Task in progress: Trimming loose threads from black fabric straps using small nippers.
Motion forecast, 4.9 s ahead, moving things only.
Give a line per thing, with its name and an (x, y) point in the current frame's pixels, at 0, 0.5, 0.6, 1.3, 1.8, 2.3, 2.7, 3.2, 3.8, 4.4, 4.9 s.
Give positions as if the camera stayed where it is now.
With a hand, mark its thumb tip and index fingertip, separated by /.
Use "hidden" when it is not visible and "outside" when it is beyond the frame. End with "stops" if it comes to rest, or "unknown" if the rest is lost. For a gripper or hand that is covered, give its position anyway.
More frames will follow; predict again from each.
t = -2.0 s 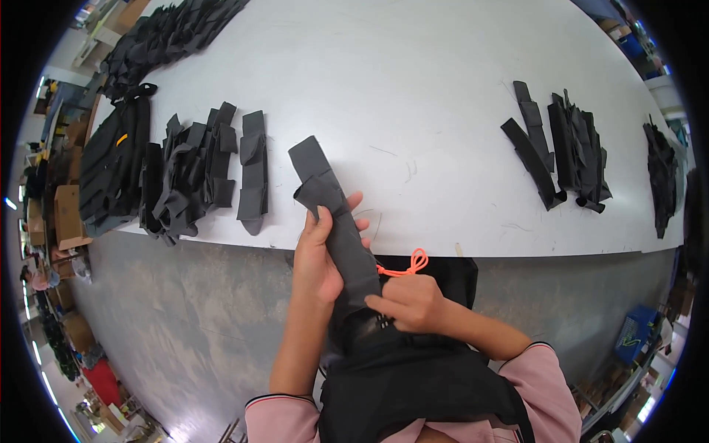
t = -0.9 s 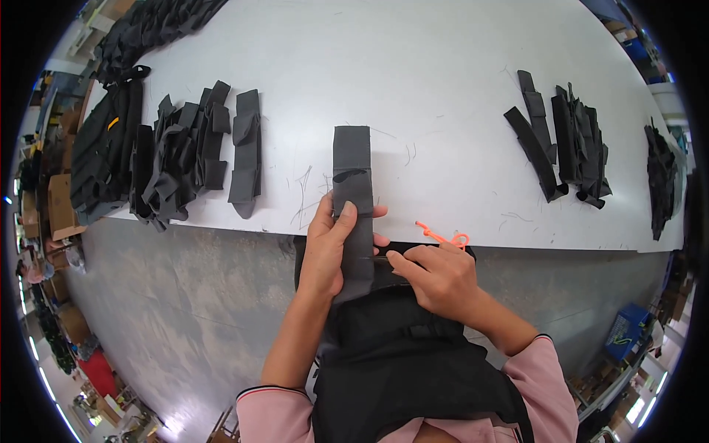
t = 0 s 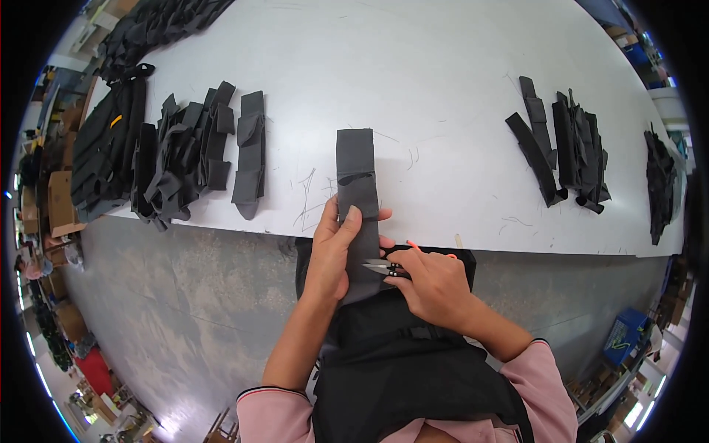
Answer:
dark gray fabric strap: (358, 215) (364, 221) (373, 226) (395, 264) (370, 268) (374, 268) (372, 264) (371, 268) (393, 209) (380, 209) (387, 218)
black thread nippers with orange cord: (390, 268) (408, 244) (412, 256) (395, 191) (420, 249) (418, 248) (403, 241) (406, 240) (396, 244) (427, 231) (416, 229)
left hand: (355, 204)/(362, 196) (357, 204)/(367, 198) (364, 217)/(361, 196) (405, 270)/(387, 260) (375, 250)/(374, 224) (380, 254)/(377, 226) (379, 258)/(374, 246) (378, 253)/(371, 250) (316, 195)/(329, 185) (383, 224)/(381, 213) (390, 232)/(388, 220)
right hand: (391, 277)/(393, 259) (399, 256)/(405, 237) (408, 256)/(410, 233) (383, 201)/(377, 210) (413, 259)/(420, 235) (418, 251)/(423, 237) (400, 253)/(407, 237) (398, 252)/(405, 236) (394, 243)/(403, 234) (419, 237)/(431, 219) (414, 234)/(421, 218)

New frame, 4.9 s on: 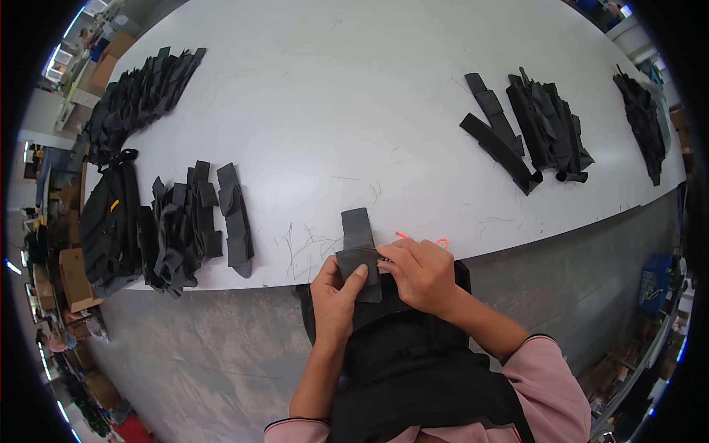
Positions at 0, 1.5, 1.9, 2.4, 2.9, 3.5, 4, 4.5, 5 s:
dark gray fabric strap: (359, 255) (360, 260) (366, 267) (360, 266) (360, 270) (364, 273) (346, 248) (215, 203) (215, 203)
dark gray fabric strap: (500, 152) (500, 152) (500, 152) (500, 152) (500, 152) (500, 152) (500, 152) (492, 146) (389, 186)
black thread nippers with orange cord: (384, 259) (387, 282) (393, 278) (401, 274) (404, 278) (386, 286) (423, 259) (517, 155) (417, 192)
left hand: (363, 266)/(360, 257) (350, 252)/(361, 255) (355, 260)/(365, 254) (347, 250)/(355, 247) (352, 253)/(359, 248) (359, 255)/(365, 254) (313, 239)/(329, 241) (181, 218)/(172, 214) (422, 225)/(389, 172)
right hand: (385, 263)/(386, 249) (383, 278)/(370, 254) (358, 242)/(361, 249) (396, 282)/(395, 263) (397, 289)/(400, 272) (387, 293)/(392, 281) (407, 275)/(410, 256) (499, 167)/(514, 145) (397, 211)/(395, 187)

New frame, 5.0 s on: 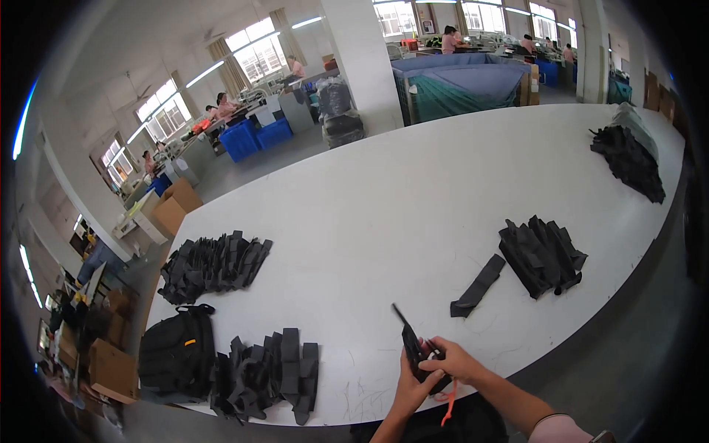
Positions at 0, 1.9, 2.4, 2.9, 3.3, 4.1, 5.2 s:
dark gray fabric strap: (414, 350) (405, 397) (405, 401) (404, 400) (400, 409) (399, 423) (391, 391)
black thread nippers with orange cord: (434, 350) (423, 384) (420, 388) (416, 393) (418, 394) (412, 407) (422, 407)
left hand: (440, 371)/(414, 341) (385, 372)/(401, 392) (388, 376)/(404, 393) (386, 379)/(398, 397) (385, 382)/(401, 400) (398, 390)/(409, 408) (407, 409)/(394, 400)
right hand: (420, 364)/(420, 350) (430, 387)/(422, 376) (430, 392)/(421, 382) (426, 396)/(418, 386) (428, 394)/(420, 387) (429, 401)/(416, 401) (431, 412)/(422, 399)

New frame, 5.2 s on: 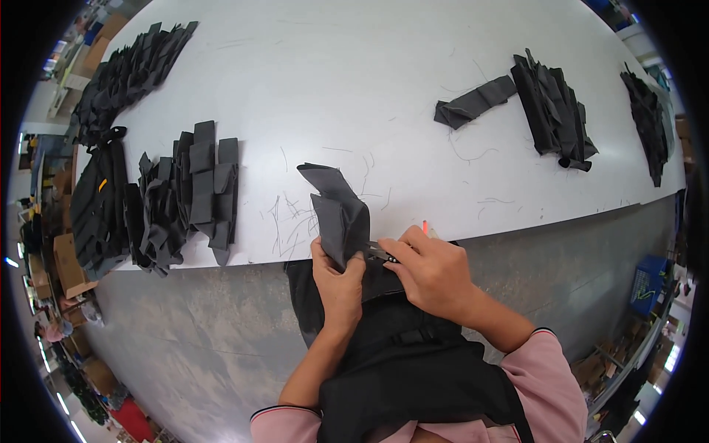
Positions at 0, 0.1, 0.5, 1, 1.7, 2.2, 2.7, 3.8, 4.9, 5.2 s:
dark gray fabric strap: (341, 221) (341, 222) (334, 221) (320, 218) (324, 222) (321, 215) (334, 219) (336, 223) (353, 239) (343, 230)
black thread nippers with orange cord: (384, 255) (383, 254) (399, 249) (378, 248) (367, 280) (374, 254) (361, 257) (393, 248) (387, 208) (400, 234)
left hand: (361, 251)/(343, 233) (359, 249)/(340, 234) (355, 248)/(334, 231) (310, 226)/(343, 210) (300, 222)/(342, 205) (312, 234)/(334, 205) (325, 240)/(340, 210) (319, 237)/(333, 220) (336, 250)/(345, 235) (332, 240)/(340, 227)
right hand: (395, 265)/(387, 244) (393, 264)/(385, 244) (394, 258)/(389, 238) (367, 259)/(367, 235) (374, 283)/(368, 270) (375, 261)/(373, 243) (372, 264)/(364, 252) (389, 259)/(387, 239) (386, 216)/(386, 201) (395, 239)/(395, 224)

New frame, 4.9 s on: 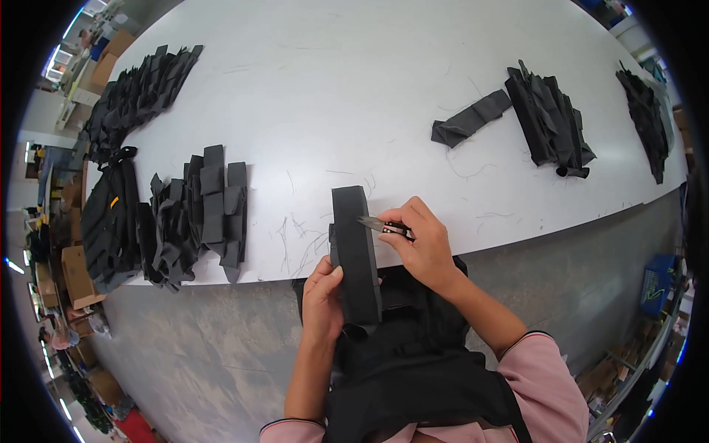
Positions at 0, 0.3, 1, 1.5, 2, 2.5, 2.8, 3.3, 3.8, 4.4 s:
dark gray fabric strap: (356, 257) (346, 248) (327, 261) (330, 261) (332, 261) (342, 260) (342, 253) (342, 272) (345, 276) (355, 283)
black thread nippers with orange cord: (387, 227) (399, 251) (352, 295) (349, 295) (351, 293) (363, 297) (374, 284) (384, 257) (384, 254) (369, 260)
left hand: (339, 267)/(348, 253) (336, 258)/(344, 245) (333, 258)/(347, 263) (331, 256)/(351, 260) (340, 258)/(353, 264) (344, 260)/(345, 271) (313, 262)/(347, 256) (336, 262)/(356, 259) (354, 271)/(362, 271) (368, 276)/(366, 262)
right hand: (385, 235)/(385, 221) (395, 256)/(394, 242) (355, 300)/(348, 284) (353, 298)/(345, 284) (357, 295)/(348, 284) (361, 305)/(356, 289) (359, 292)/(361, 274) (387, 267)/(384, 246) (384, 262)/(383, 246) (379, 269)/(372, 252)

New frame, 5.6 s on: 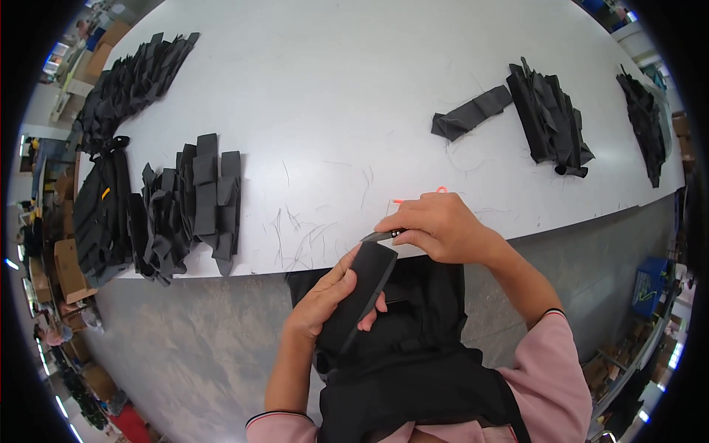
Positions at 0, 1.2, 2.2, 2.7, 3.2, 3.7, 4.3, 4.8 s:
dark gray fabric strap: (357, 293) (348, 261) (349, 270) (349, 274) (350, 277) (356, 279) (359, 281) (357, 269)
black thread nippers with orange cord: (387, 235) (400, 241) (395, 233) (379, 252) (380, 251) (374, 256) (371, 258) (382, 256)
left hand: (351, 268)/(370, 241) (363, 272)/(363, 235) (344, 256)/(356, 254) (350, 259)/(355, 257) (344, 261)/(356, 257) (354, 266)/(366, 256) (357, 267)/(369, 256) (354, 261)/(363, 254)
right hand: (402, 236)/(385, 226) (406, 254)/(391, 242) (387, 236)/(390, 221) (385, 257)/(381, 241) (386, 258)/(381, 245) (386, 259)/(373, 241) (382, 261)/(371, 246) (370, 256)/(376, 243)

